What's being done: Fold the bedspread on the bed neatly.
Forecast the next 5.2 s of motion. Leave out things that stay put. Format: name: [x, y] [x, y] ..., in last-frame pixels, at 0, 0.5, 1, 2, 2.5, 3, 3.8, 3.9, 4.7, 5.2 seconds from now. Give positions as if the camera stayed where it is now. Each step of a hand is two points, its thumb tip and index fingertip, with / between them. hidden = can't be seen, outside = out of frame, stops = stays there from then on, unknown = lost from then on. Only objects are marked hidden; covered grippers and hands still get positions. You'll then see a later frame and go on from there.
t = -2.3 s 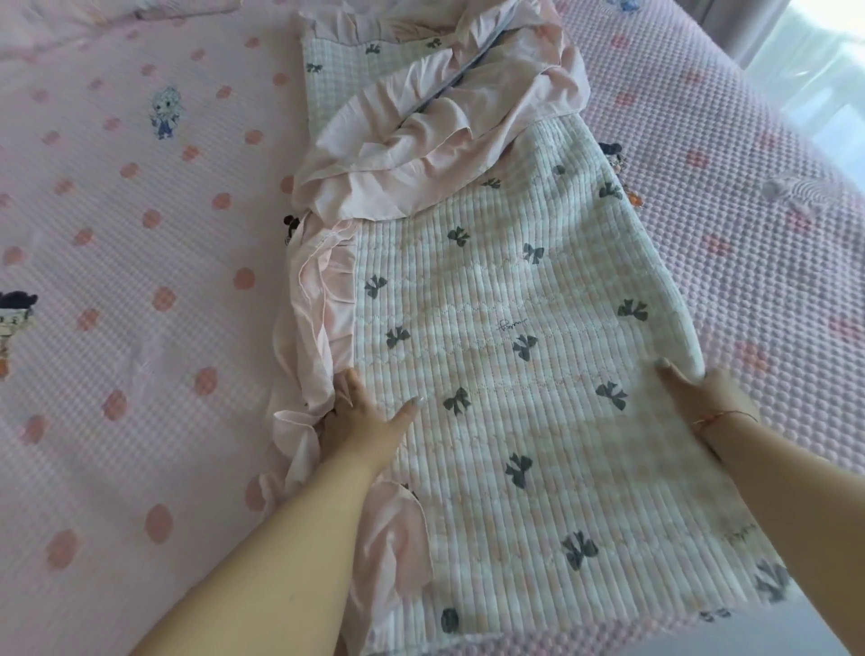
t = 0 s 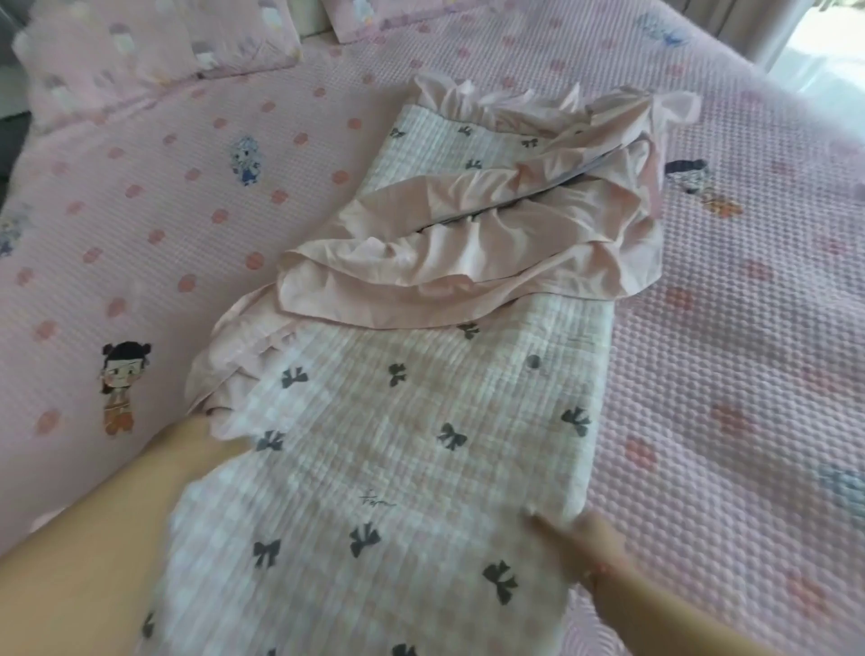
checked bedspread with bows and pink ruffle: [432, 379] [461, 353] [447, 392] [431, 343] [424, 321] [467, 313] [481, 289] [491, 288] [492, 282] [449, 332]
left hand: [264, 438]/[214, 424] [352, 336]/[293, 330] [305, 398]/[271, 411] unknown

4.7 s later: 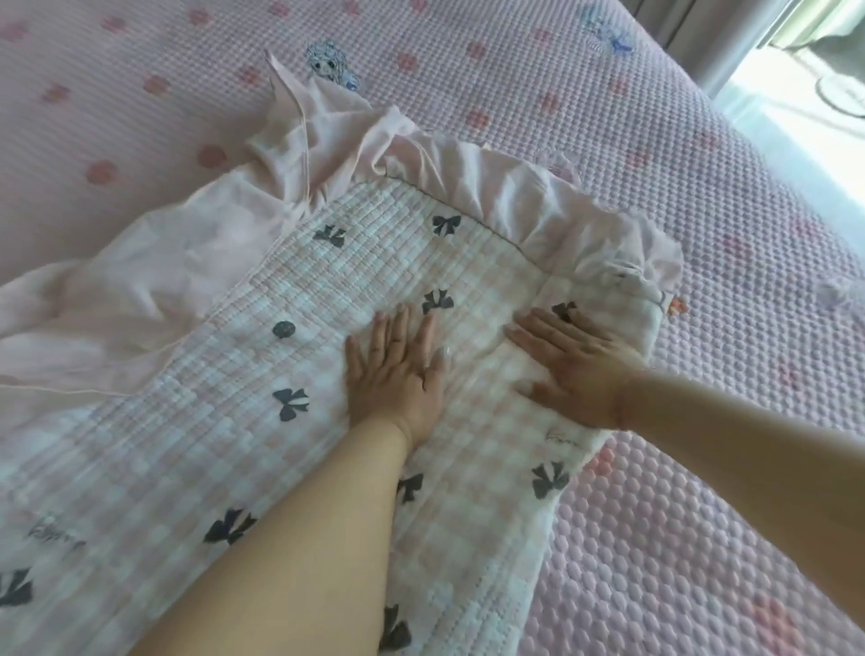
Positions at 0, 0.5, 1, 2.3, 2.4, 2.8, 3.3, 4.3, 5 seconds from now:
checked bedspread with bows and pink ruffle: [311, 399] [151, 564] outside [196, 628] [201, 619] outside outside outside hidden
left hand: [439, 348]/[428, 306] [321, 611]/[304, 511] outside outside/[493, 626] outside/[486, 588] outside/[348, 619] [42, 641]/[27, 553] outside unknown
right hand: [510, 382]/[500, 322] [403, 489]/[420, 396] outside/[441, 633] [646, 351]/[705, 335] [559, 408]/[588, 352] [452, 523]/[500, 437] outside/[333, 652] outside unknown

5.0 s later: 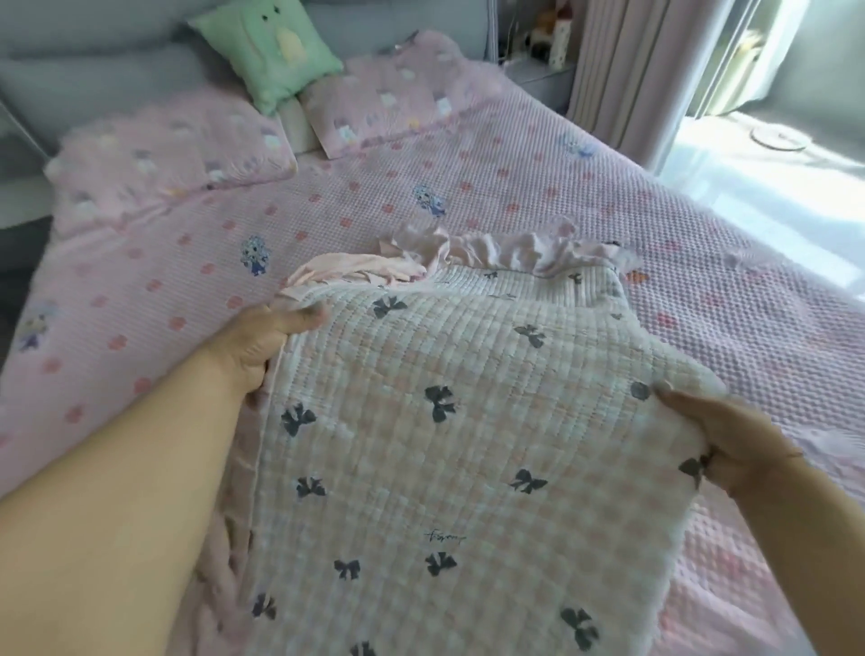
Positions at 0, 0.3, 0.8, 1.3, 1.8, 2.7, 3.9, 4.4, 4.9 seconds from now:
checked bedspread with bows and pink ruffle: [466, 453] [527, 367] [485, 221] [494, 172] [551, 435] [557, 512] outside outside outside
left hand: [342, 306]/[333, 304] [274, 156]/[278, 182] [220, 45]/[162, 6] [267, 217]/[248, 163] [374, 548]/[371, 507] [433, 635]/[410, 627] outside outside outside
right hand: [646, 390]/[642, 402] [790, 96]/[745, 149] outside [771, 91]/[744, 33] [786, 364]/[743, 391] [714, 482]/[713, 481] outside outside outside

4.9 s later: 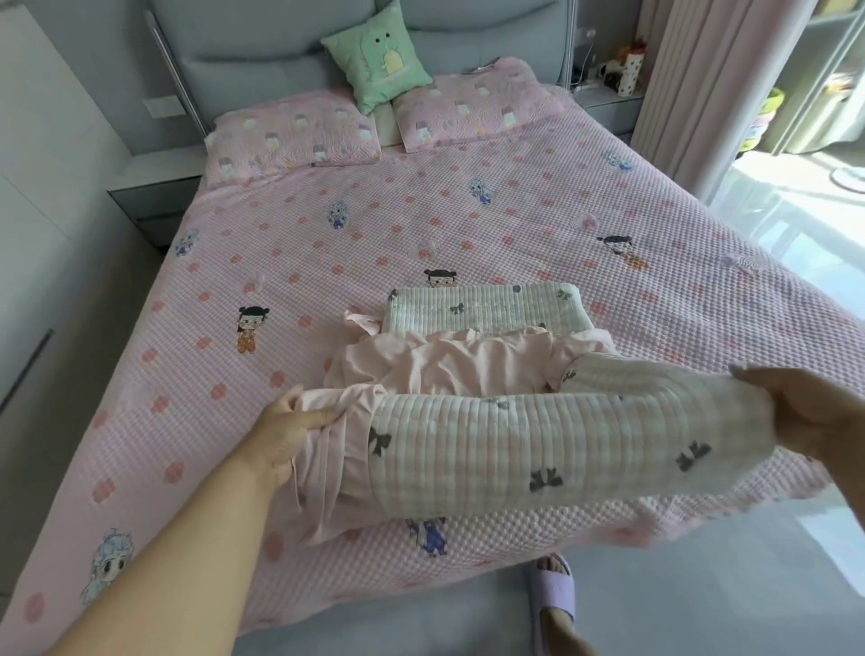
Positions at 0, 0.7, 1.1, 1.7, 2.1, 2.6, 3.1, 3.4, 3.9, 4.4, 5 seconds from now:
checked bedspread with bows and pink ruffle: [514, 419] [497, 332] [494, 326] [480, 335] [474, 328] [484, 338] [488, 344] [489, 345] [485, 341] [417, 313] [239, 413]
left hand: [355, 403]/[326, 385] [377, 250]/[352, 239] [375, 260]/[373, 249] [441, 306]/[423, 294] [424, 302]/[410, 280] [398, 318]/[377, 301] [386, 326]/[362, 356] [405, 319]/[397, 340] [393, 322]/[403, 327] [291, 299]/[306, 307] [20, 506]/[54, 508]
right hand: [709, 381]/[689, 393] [615, 248]/[620, 232] [588, 246]/[590, 241] [512, 299]/[516, 284] [527, 287]/[534, 272] [557, 293]/[567, 277] [557, 301]/[575, 330] [561, 308]/[573, 345] [556, 297]/[561, 327] [490, 235]/[497, 267] [287, 276]/[294, 299]

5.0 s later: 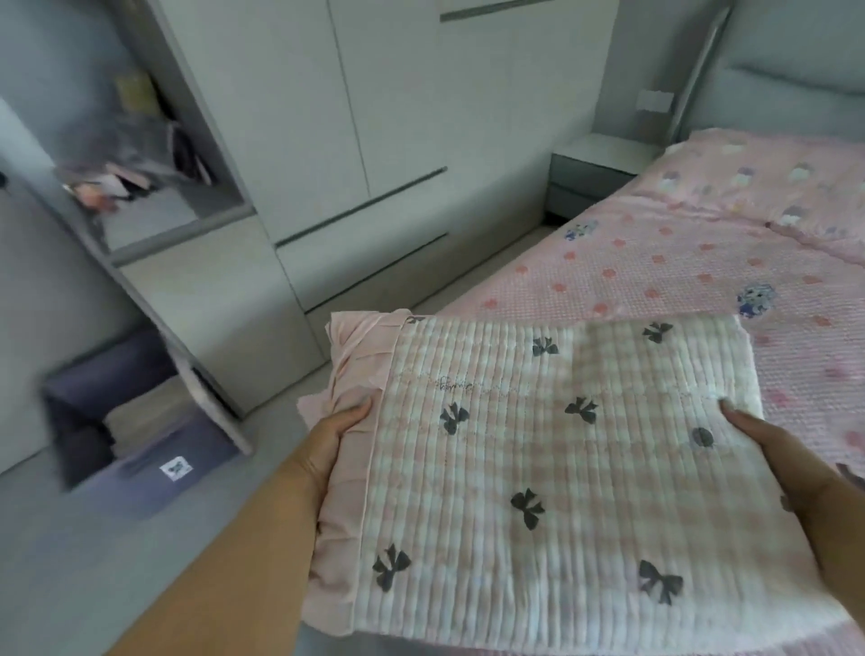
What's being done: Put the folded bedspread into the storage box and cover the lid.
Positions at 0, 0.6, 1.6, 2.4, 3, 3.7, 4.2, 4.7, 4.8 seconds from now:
checked bedspread with bows and pink ruffle: [547, 480] [72, 451] outside outside outside outside [32, 353] [65, 386] [74, 393]
left hand: [383, 402]/[390, 410] outside outside outside outside [11, 281]/[20, 292] [73, 333]/[90, 340] [106, 366]/[108, 366] [112, 369]/[117, 374]
right hand: [717, 396]/[690, 415] [259, 350]/[280, 376] [75, 305]/[81, 325] [40, 297]/[45, 312] [10, 295]/[21, 306] [32, 345]/[53, 353] [98, 388]/[116, 395] [130, 406]/[147, 421] [141, 414]/[144, 431]

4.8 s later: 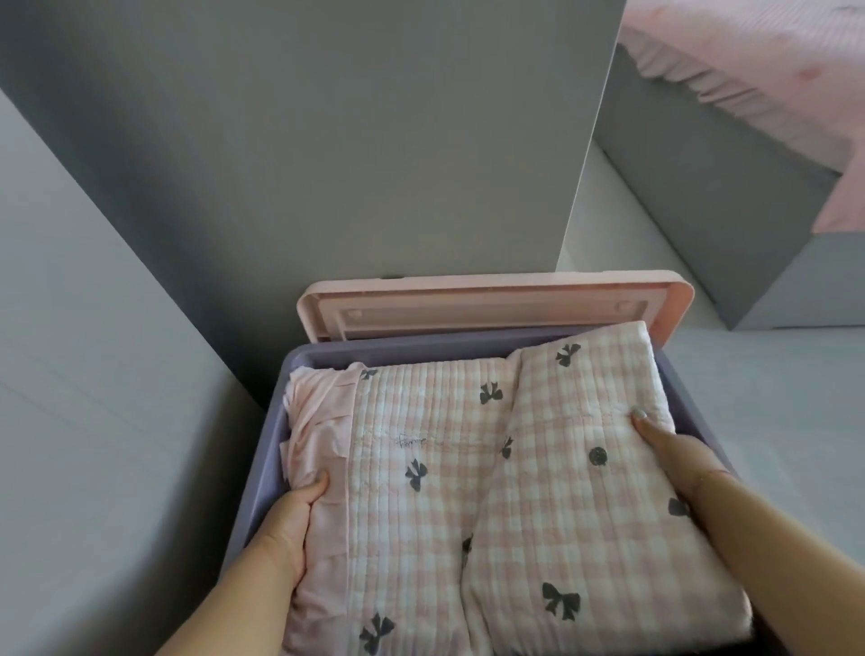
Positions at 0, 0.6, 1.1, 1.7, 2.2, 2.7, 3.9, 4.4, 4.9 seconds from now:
checked bedspread with bows and pink ruffle: [493, 500] [493, 514] [477, 500] [476, 511] [512, 472] stops
pink plastic storage box lid: [493, 306] [493, 306] [493, 306] [493, 306] [493, 306] [493, 295] [513, 284] [519, 357] [521, 448]
left hand: [337, 464]/[330, 481] [409, 445]/[398, 403] [392, 474]/[367, 434] [452, 488]/[425, 437] [425, 307]/[430, 314] [426, 260]/[440, 256] [372, 292]/[406, 285] [348, 509]/[385, 494] [354, 590]/outside
right hand: [626, 406]/[631, 446] [553, 430]/[582, 382] [565, 447]/[574, 417] [521, 471]/[550, 434] [551, 296]/[526, 315] [554, 259]/[540, 258] [634, 283]/[619, 292] [728, 510]/[683, 512] [692, 636]/outside

